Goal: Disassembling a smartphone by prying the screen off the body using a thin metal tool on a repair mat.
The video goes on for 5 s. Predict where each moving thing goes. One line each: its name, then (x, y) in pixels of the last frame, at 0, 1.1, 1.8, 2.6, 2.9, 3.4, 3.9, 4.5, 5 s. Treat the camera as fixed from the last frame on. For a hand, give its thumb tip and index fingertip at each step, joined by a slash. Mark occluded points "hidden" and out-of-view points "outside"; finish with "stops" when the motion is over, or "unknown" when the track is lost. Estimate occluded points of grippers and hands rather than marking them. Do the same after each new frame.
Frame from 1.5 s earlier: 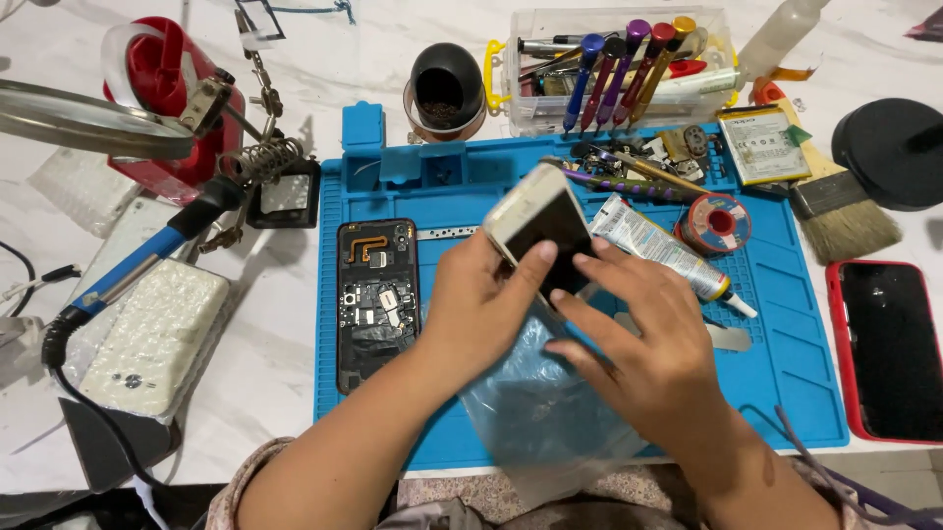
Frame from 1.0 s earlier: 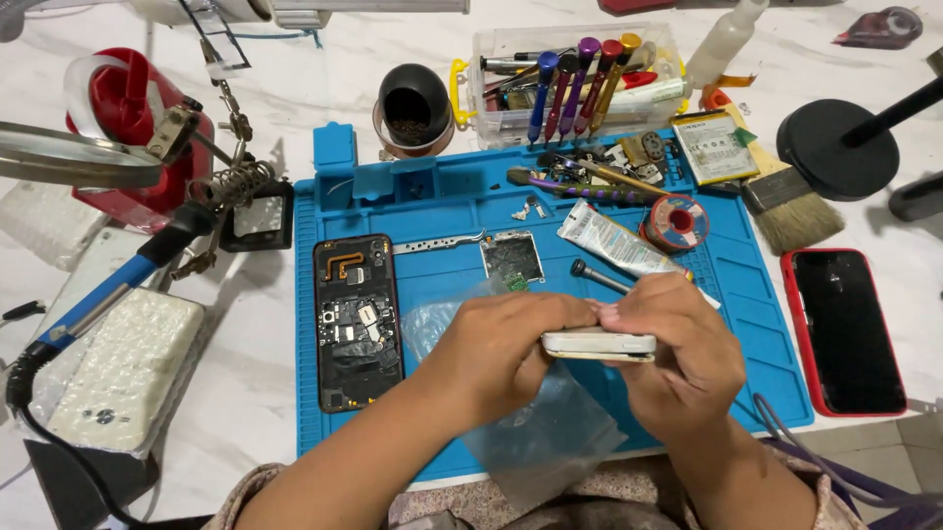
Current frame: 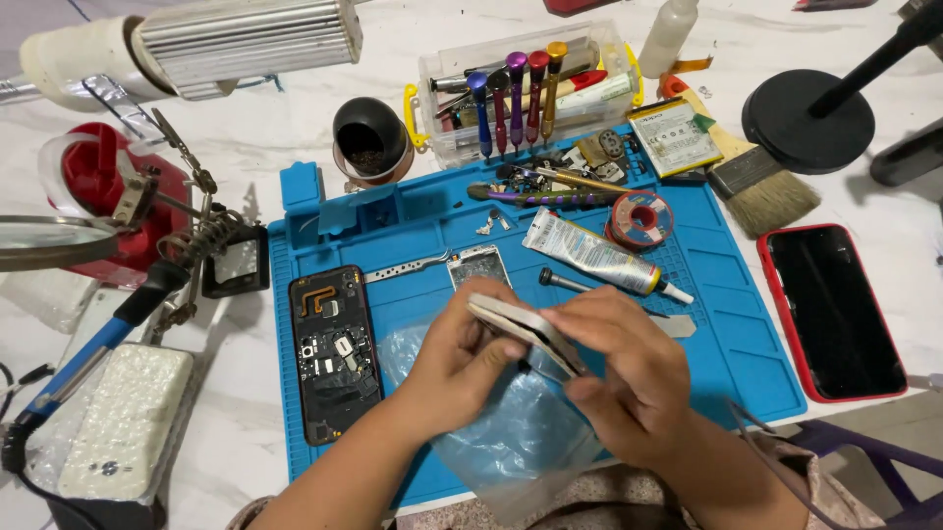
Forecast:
white smartphone: (528, 336) (501, 335) (512, 350) (528, 348) (530, 351) (533, 323) (534, 346) (565, 313) (563, 333)
left hand: (516, 343)/(521, 317) (510, 352)/(488, 311) (511, 360)/(511, 335) (510, 352)/(524, 335) (515, 354)/(529, 341) (514, 321)/(526, 309) (514, 352)/(527, 340) (530, 324)/(533, 307) (523, 342)/(529, 326)
right hand: (577, 386)/(555, 320) (519, 371)/(564, 384) (526, 385)/(567, 386) (556, 368)/(551, 340) (566, 364)/(557, 345) (563, 330)/(543, 312) (547, 352)/(542, 338) (595, 321)/(590, 291) (588, 341)/(587, 323)

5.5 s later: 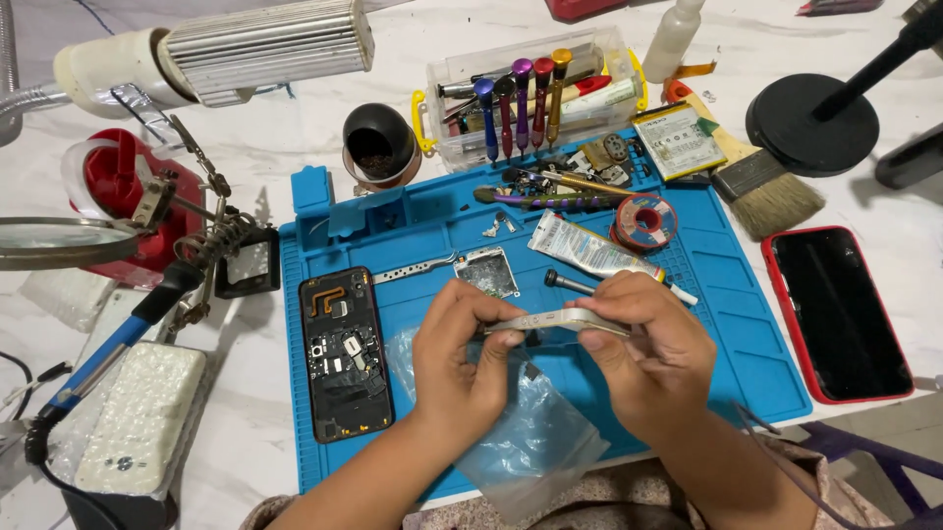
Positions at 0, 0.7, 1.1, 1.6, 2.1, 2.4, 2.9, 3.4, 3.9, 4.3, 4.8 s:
white smartphone: (557, 322) (536, 305) (522, 324) (521, 302) (544, 364) (550, 349) (542, 352) (548, 314) (535, 287) (544, 293) (524, 305)
left hand: (512, 328)/(520, 320) (495, 310)/(486, 290) (495, 326)/(487, 319) (493, 322)/(479, 302) (519, 369)/(538, 355) (542, 379)/(534, 337) (532, 366)/(535, 346) (556, 348)/(525, 278) (462, 283)/(443, 259) (475, 295)/(456, 276) (480, 277)/(480, 270)
right hand: (582, 332)/(586, 311) (603, 312)/(612, 278) (569, 326)/(569, 316) (585, 300)/(585, 277) (579, 371)/(571, 352) (575, 347)/(567, 332) (555, 358)/(546, 341) (626, 293)/(608, 282) (625, 289)/(629, 260) (625, 294)/(635, 273) (612, 293)/(607, 261)

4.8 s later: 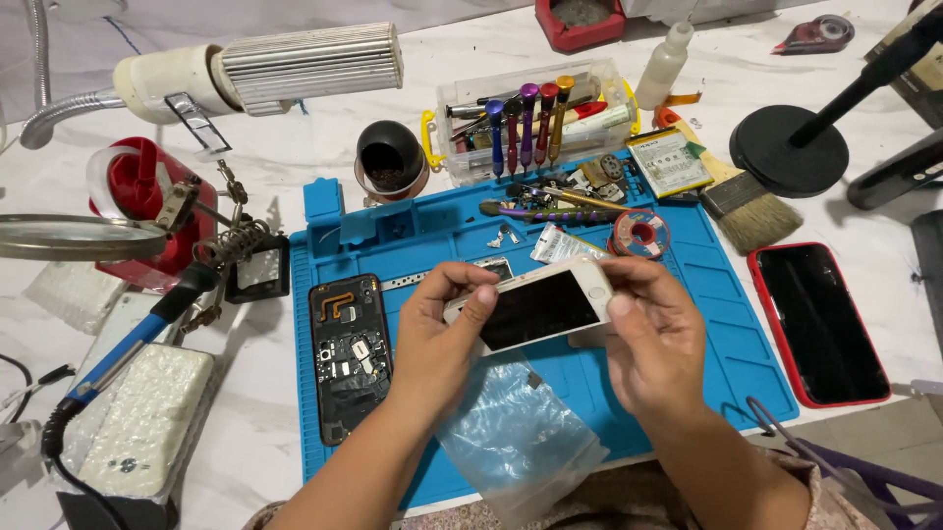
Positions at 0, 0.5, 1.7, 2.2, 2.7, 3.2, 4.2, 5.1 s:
white smartphone: (530, 308) (528, 309) (540, 307) (541, 307) (546, 320) (559, 366) (514, 382) (481, 324)
left hand: (490, 280)/(489, 275) (492, 283)/(485, 281) (530, 312)/(514, 295) (532, 313)/(514, 300) (531, 328)/(512, 318) (529, 358)/(526, 340) (504, 397)/(478, 353) (459, 329)/(447, 238)
right hand: (612, 297)/(607, 268) (592, 300)/(590, 279) (597, 297)/(600, 282) (602, 294)/(599, 283) (604, 312)/(609, 296) (606, 405)/(625, 396) (571, 439)/(589, 418) (507, 357)/(556, 383)

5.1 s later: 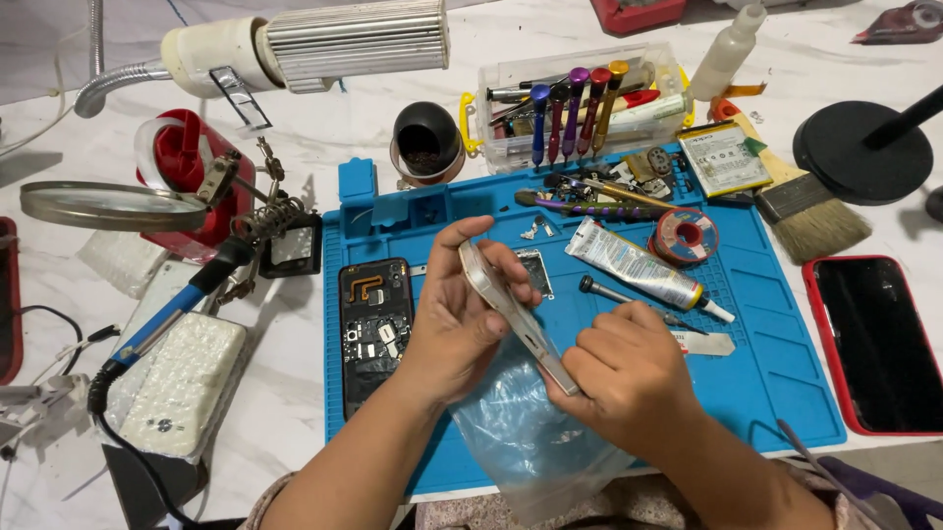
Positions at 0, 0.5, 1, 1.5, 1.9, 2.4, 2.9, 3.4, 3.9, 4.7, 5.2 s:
white smartphone: (519, 318) (527, 314) (574, 333) (580, 356) (580, 350) (589, 338) (589, 362) (531, 303) (552, 306) (593, 289) (600, 289)
left hand: (498, 323)/(489, 227) (520, 301)/(503, 224) (577, 344)/(578, 316) (592, 360)/(594, 338) (588, 356)/(586, 336) (583, 354)/(583, 325) (559, 363)/(576, 345) (477, 255)/(484, 250) (502, 283)/(503, 209) outside (127, 245)/(122, 227)
right hand: (542, 353)/(593, 385) (560, 362)/(599, 381) (588, 344)/(609, 295) (594, 364)/(590, 346) (586, 356)/(584, 336) (605, 348)/(626, 327) (569, 351)/(583, 351) (546, 347)/(552, 313) (586, 306)/(551, 303) (586, 338)/(583, 249) (592, 338)/(592, 252)

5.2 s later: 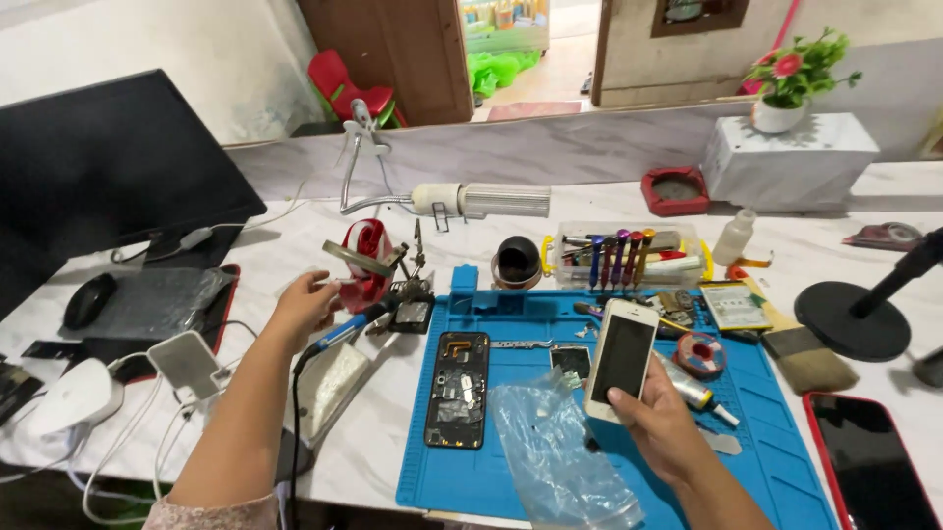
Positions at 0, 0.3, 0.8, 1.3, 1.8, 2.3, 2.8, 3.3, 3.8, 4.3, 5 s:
white smartphone: (622, 361) (615, 369) (614, 369) (613, 368) (617, 367) (617, 377) (598, 398) (602, 397) (603, 395) (604, 392) (627, 374)
small piece of clear tape: hidden hidden hidden hidden hidden hidden hidden (562, 316) (562, 326) (554, 329) (582, 310)
left hand: (336, 283)/(330, 275) (355, 281)/(352, 284) (351, 274)/(353, 273) (338, 281)/(341, 290) (353, 295)/(348, 301) (444, 295)/(444, 305) (538, 320)/(537, 337) (551, 324)/(549, 342) (556, 345)/(547, 337) (569, 348)/(549, 329) (593, 348)/(597, 280)
right hand: (612, 388)/(620, 340) (605, 395)/(610, 344) (603, 398)/(609, 343) (604, 397)/(606, 344) (606, 399)/(611, 343) (602, 398)/(618, 344) (611, 398)/(601, 389) (609, 397)/(605, 388) (609, 396)/(605, 388) (614, 394)/(613, 387) (638, 375)/(639, 366)

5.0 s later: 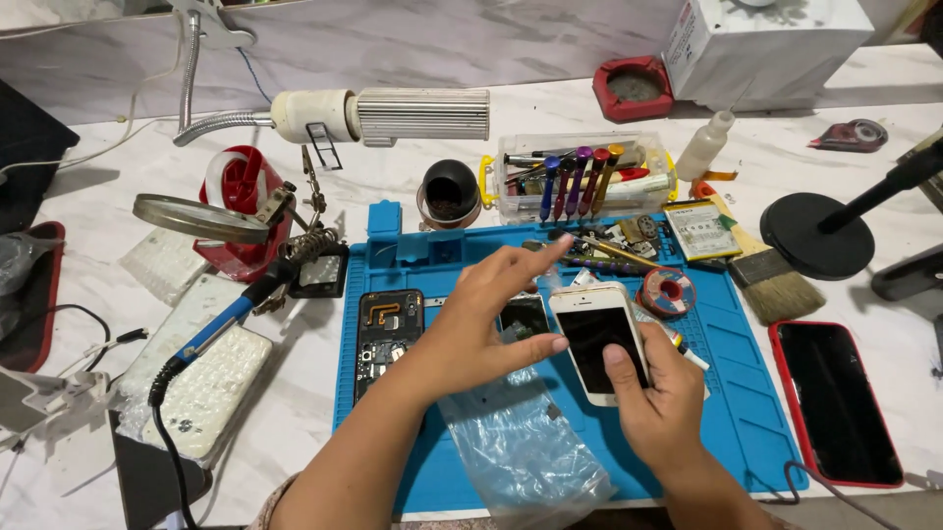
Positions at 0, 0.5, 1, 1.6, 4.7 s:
left hand: (567, 340)/(567, 239) (542, 292)/(538, 292) (547, 306)/(539, 304) (551, 305)/(536, 294) (637, 368)/(640, 361)

